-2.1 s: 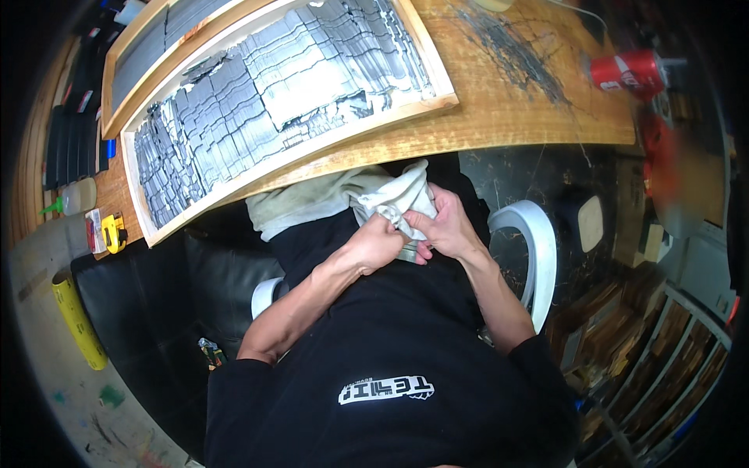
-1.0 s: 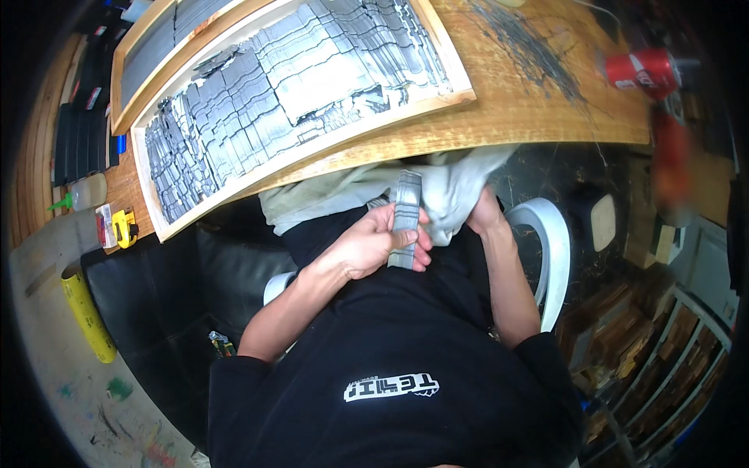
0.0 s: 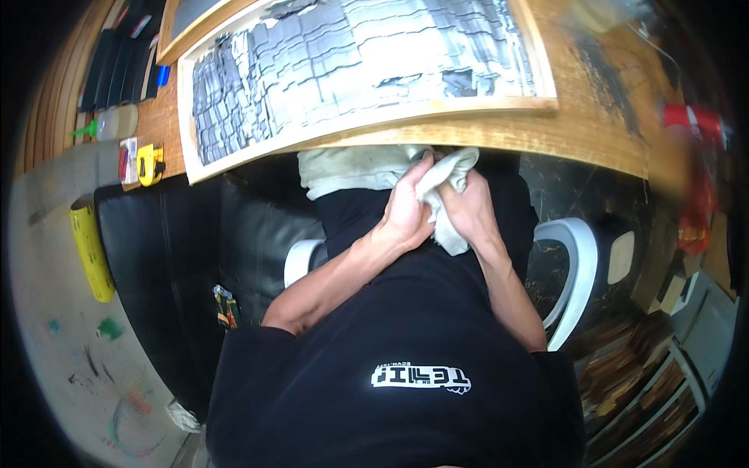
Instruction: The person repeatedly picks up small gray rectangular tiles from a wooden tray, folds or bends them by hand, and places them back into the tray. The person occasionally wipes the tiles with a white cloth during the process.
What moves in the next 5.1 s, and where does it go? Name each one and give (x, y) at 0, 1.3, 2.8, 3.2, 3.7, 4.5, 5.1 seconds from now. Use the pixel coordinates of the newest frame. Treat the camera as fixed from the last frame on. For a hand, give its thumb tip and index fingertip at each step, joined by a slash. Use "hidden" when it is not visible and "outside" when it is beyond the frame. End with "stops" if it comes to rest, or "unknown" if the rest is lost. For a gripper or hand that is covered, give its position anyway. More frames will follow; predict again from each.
white cloth: (435, 175) (468, 173) (429, 168) (406, 164) stops
stack of gray rectangular tiles: hidden (431, 199) (547, 207) (484, 215) (452, 206) (500, 181) (435, 230)
left hand: (427, 154)/(451, 151) (429, 175)/(446, 183) (528, 197)/(509, 195) (492, 199)/(501, 177) (463, 192)/(470, 188) (479, 173)/(515, 151) (450, 210)/(459, 209)
right hand: (431, 168)/(446, 163) (463, 269)/(467, 245) (512, 286)/(527, 275) (465, 289)/(474, 278) (440, 278)/(441, 260) (491, 193)/(510, 145) (441, 190)/(433, 185)

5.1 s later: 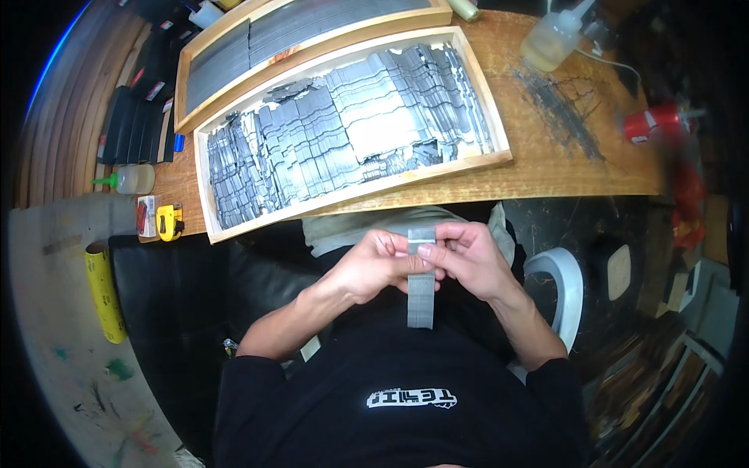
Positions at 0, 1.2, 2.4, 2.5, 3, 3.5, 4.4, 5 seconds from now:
stack of gray rectangular tiles: (421, 276) (413, 262) (412, 269) hidden hidden hidden (410, 277) (412, 280)
left hand: (432, 258)/(441, 256) (392, 274)/(393, 260) (390, 278)/(394, 273) (390, 280)/(392, 277) (396, 280)/(402, 274) (400, 280)/(404, 271) (419, 280)/(419, 279) (404, 270)/(408, 264)
right hand: (423, 242)/(416, 239) (383, 277)/(378, 265) (379, 285)/(376, 273) (378, 284)/(376, 272) (390, 282)/(386, 265) (391, 281)/(388, 268) (402, 269)/(400, 262) (409, 257)/(407, 253)

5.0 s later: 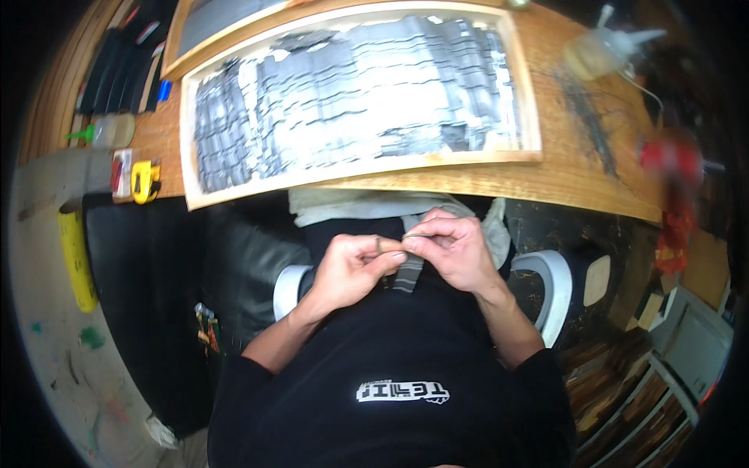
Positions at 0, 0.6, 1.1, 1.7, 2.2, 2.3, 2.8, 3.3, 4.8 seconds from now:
stack of gray rectangular tiles: (408, 267) (423, 262) (418, 267) (400, 239) (406, 241) (412, 238) (460, 211) (501, 256) (433, 254)
left hand: (400, 255)/(404, 249) (429, 228)/(431, 207) (438, 250)/(449, 243) (400, 207)/(414, 207) (411, 224)/(429, 219) (421, 230)/(440, 225) (439, 245)/(446, 204) (510, 256)/(545, 255) (446, 253)/(458, 262)
right hand: (408, 242)/(406, 238) (418, 238)/(417, 232) (429, 231)/(428, 218) (418, 307)/(409, 290) (418, 301)/(411, 288) (419, 289)/(413, 280) (442, 255)/(437, 252) (463, 267)/(467, 254) (449, 227)/(433, 226)

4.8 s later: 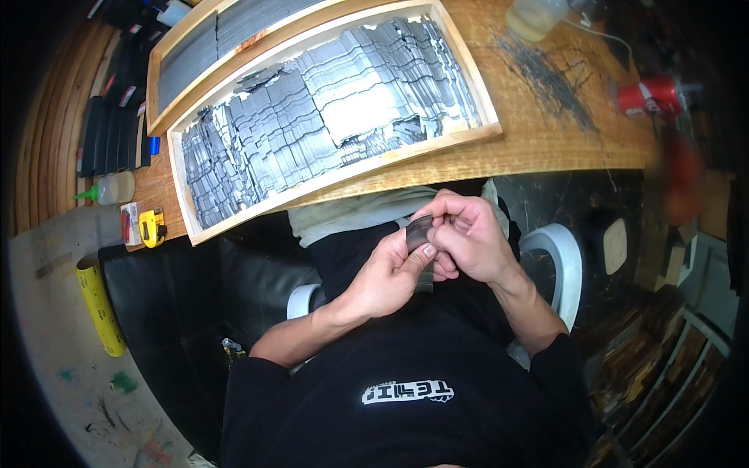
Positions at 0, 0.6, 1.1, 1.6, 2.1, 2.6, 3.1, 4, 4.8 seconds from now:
stack of gray rectangular tiles: (421, 249) (411, 245) (407, 261) (314, 140) (233, 39) (222, 24) (226, 23) hidden (210, 38)
left hand: (435, 246)/(449, 253) (422, 221)/(438, 232) (423, 249)/(442, 254) (362, 220)/(365, 165) (184, 74)/(191, 58) (275, 92)/(261, 45) (275, 69)/(260, 39) (242, 56)/(238, 42) (266, 193)/(245, 197)
right hand: (431, 221)/(415, 223) (414, 204)/(407, 211) (391, 231)/(393, 229) (320, 221)/(307, 208) outside outside outside (183, 19)/(197, 27) (243, 93)/(242, 94)

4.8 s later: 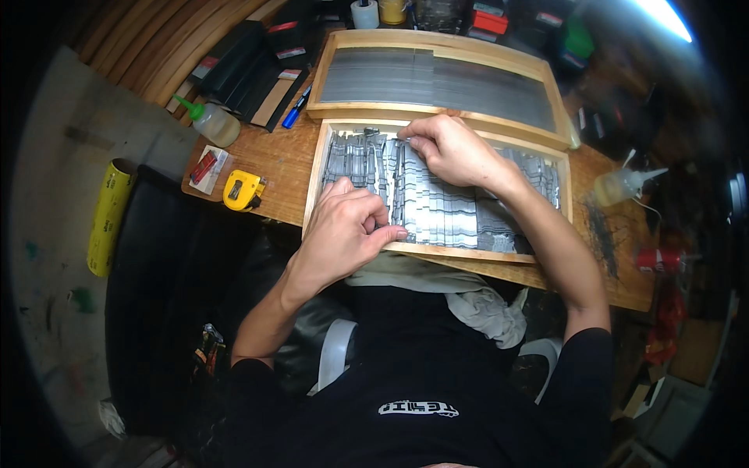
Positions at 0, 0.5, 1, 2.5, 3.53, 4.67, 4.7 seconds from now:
thin bunch of gray strips: (400, 187) (399, 191) (399, 151) (428, 118) (395, 153) (444, 183) (444, 182)
left hand: (402, 235)/(379, 227) (404, 238)/(377, 231) (392, 144)/(393, 108) (387, 169)/(381, 175) (379, 141)/(389, 140) (393, 171)/(383, 172) (392, 169)/(382, 172)
right hand: (414, 141)/(404, 138) (398, 153)/(401, 153) (383, 121)/(380, 110) (452, 154)/(450, 142) (419, 182)/(416, 174) (453, 186)/(454, 186) (453, 184)/(453, 184)

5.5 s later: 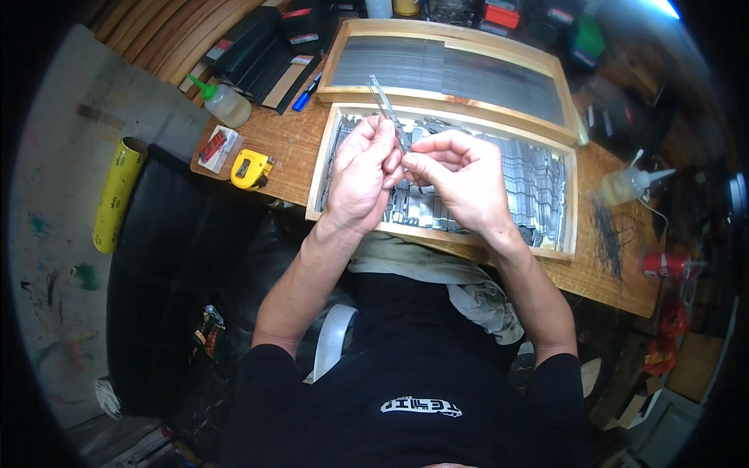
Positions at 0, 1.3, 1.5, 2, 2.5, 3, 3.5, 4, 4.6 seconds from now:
thin bunch of gray strips: (393, 122) (399, 147) (397, 148) (403, 148) (405, 149) (410, 189) (430, 156) (423, 158) (423, 157)
single narrow gray strip: (387, 117) (386, 131) (383, 135) (386, 133) (390, 138) (379, 125) (378, 141) stops
left hand: (381, 118)/(393, 128) (371, 124)/(385, 120) (373, 124)/(387, 117) (375, 122)/(392, 122) (376, 125)/(392, 126) (364, 114)/(379, 108) (371, 159)/(359, 144) (396, 202)/(376, 168) (394, 204)/(381, 169)
right hand: (411, 155)/(409, 149) (416, 167)/(415, 165) (414, 170)/(415, 169) (418, 162)/(419, 163) (419, 161)/(416, 156) (416, 191)/(411, 180) (441, 156)/(437, 150) (443, 161)/(438, 159) (443, 158)/(437, 157)

